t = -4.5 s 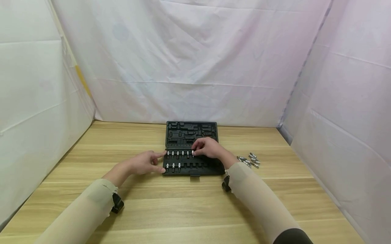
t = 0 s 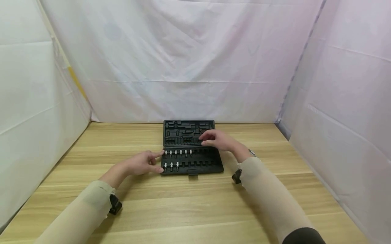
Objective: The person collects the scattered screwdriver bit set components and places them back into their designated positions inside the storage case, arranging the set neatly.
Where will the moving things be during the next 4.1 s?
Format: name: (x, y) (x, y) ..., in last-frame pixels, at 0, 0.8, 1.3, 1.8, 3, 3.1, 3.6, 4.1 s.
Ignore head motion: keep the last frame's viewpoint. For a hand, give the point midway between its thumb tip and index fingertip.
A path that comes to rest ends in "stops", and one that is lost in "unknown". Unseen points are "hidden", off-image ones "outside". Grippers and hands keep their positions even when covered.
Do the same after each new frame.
silver screwdriver bit socket: hidden (240, 156) (239, 155) (240, 155) (219, 143) (217, 143) (202, 146) (196, 151)
right hand: (201, 142) (238, 152) (240, 156) (240, 155) (220, 143) (216, 143) (202, 146) (195, 151)

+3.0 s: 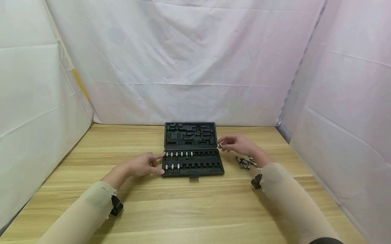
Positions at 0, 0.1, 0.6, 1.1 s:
silver screwdriver bit socket: (220, 145) (217, 145) (203, 147) (196, 153)
right hand: (221, 146) (217, 145) (203, 148) (196, 153)

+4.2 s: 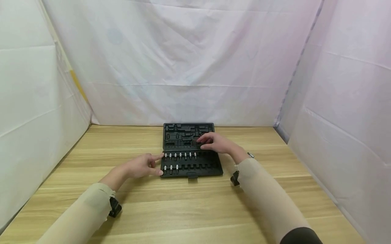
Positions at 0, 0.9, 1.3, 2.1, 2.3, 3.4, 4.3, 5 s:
silver screwdriver bit socket: hidden (245, 161) (245, 161) (241, 152) (239, 150) (213, 143) (200, 152) (200, 154)
right hand: (200, 145) (246, 154) (247, 161) (245, 154) (243, 151) (214, 142) (200, 153) (198, 147)

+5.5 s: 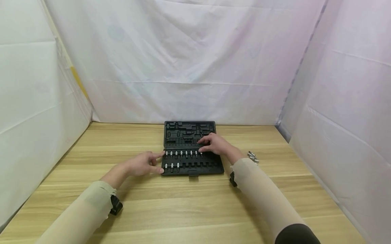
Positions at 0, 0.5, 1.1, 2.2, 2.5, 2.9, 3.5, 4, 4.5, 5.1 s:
right hand: (199, 148) (198, 148) (198, 148) (199, 147) (207, 144) (225, 145) (251, 153) (254, 153) (257, 154) (255, 147)

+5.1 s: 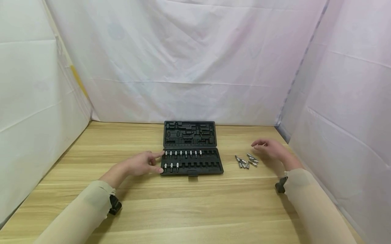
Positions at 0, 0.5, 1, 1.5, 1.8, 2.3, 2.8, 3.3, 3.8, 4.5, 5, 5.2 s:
silver screwdriver bit socket: (254, 148) (235, 145) (217, 146) (205, 149) (205, 151) stops
right hand: (255, 147) (235, 142) (217, 146) (205, 150) (204, 151) (205, 151) (203, 149) (203, 149) (204, 148) (236, 147) (252, 155) (251, 157)

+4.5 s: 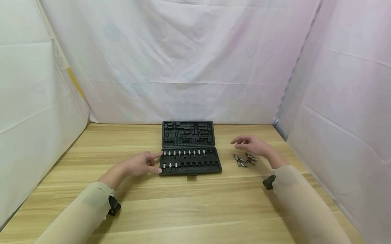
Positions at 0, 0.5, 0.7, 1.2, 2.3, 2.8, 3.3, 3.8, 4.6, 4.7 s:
silver screwdriver bit socket: (249, 155) (249, 155) (249, 154) (248, 155) (239, 147) (226, 146) (213, 147) (209, 152) stops
right hand: (234, 145) (250, 154) (250, 155) (249, 156) (240, 147) (227, 145) (213, 147) (209, 151) (207, 146) (207, 147)

